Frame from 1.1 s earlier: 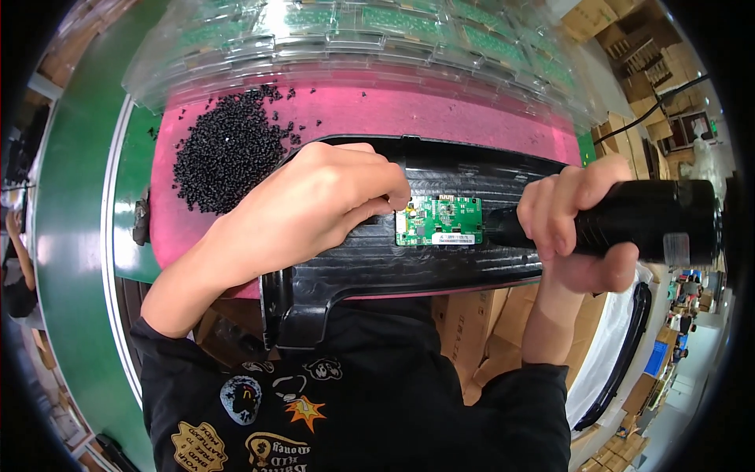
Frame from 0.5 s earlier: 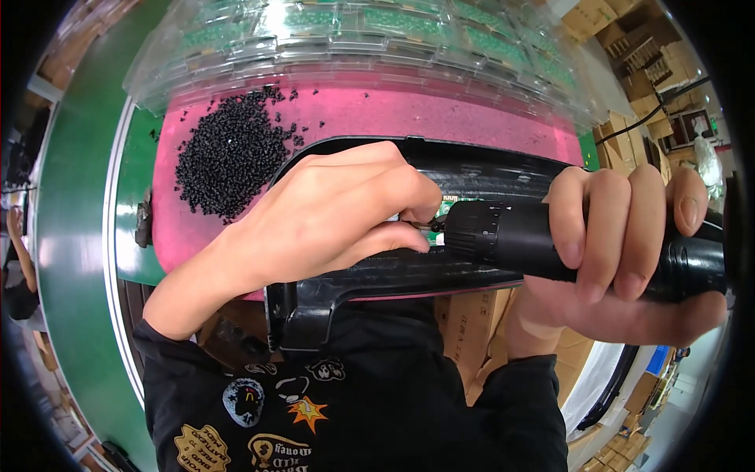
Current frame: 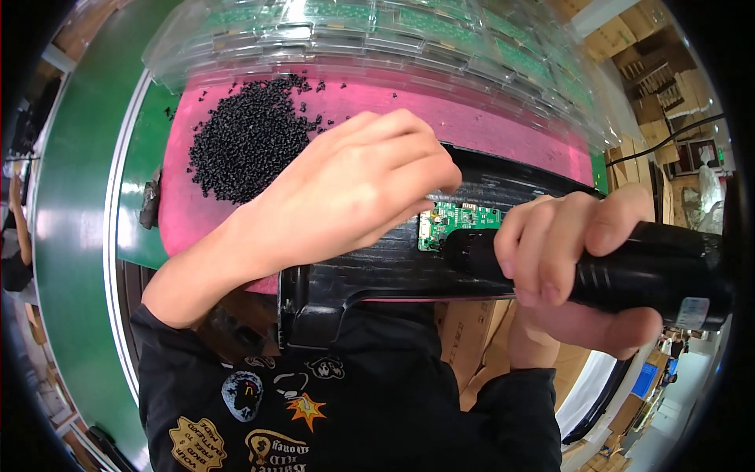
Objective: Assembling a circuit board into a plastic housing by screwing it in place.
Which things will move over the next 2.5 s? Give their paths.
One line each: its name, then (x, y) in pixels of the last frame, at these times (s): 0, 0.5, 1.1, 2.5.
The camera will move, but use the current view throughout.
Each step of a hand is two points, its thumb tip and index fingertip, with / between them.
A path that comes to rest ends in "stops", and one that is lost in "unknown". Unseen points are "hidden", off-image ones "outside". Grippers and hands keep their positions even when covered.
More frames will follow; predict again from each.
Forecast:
black plastic housing with green circuit board: (407, 242) (404, 241) (439, 260) (65, 204)
black electric screwdriver: (596, 265) (581, 242) (552, 120) (477, 114)
left hand: (425, 212)/(446, 179) (405, 161)/(433, 119) (382, 176)/(377, 156) (61, 202)/(51, 215)
right hand: (654, 367)/(613, 233) (530, 351)/(509, 200) (642, 177)/(629, 160) (598, 362)/(603, 364)

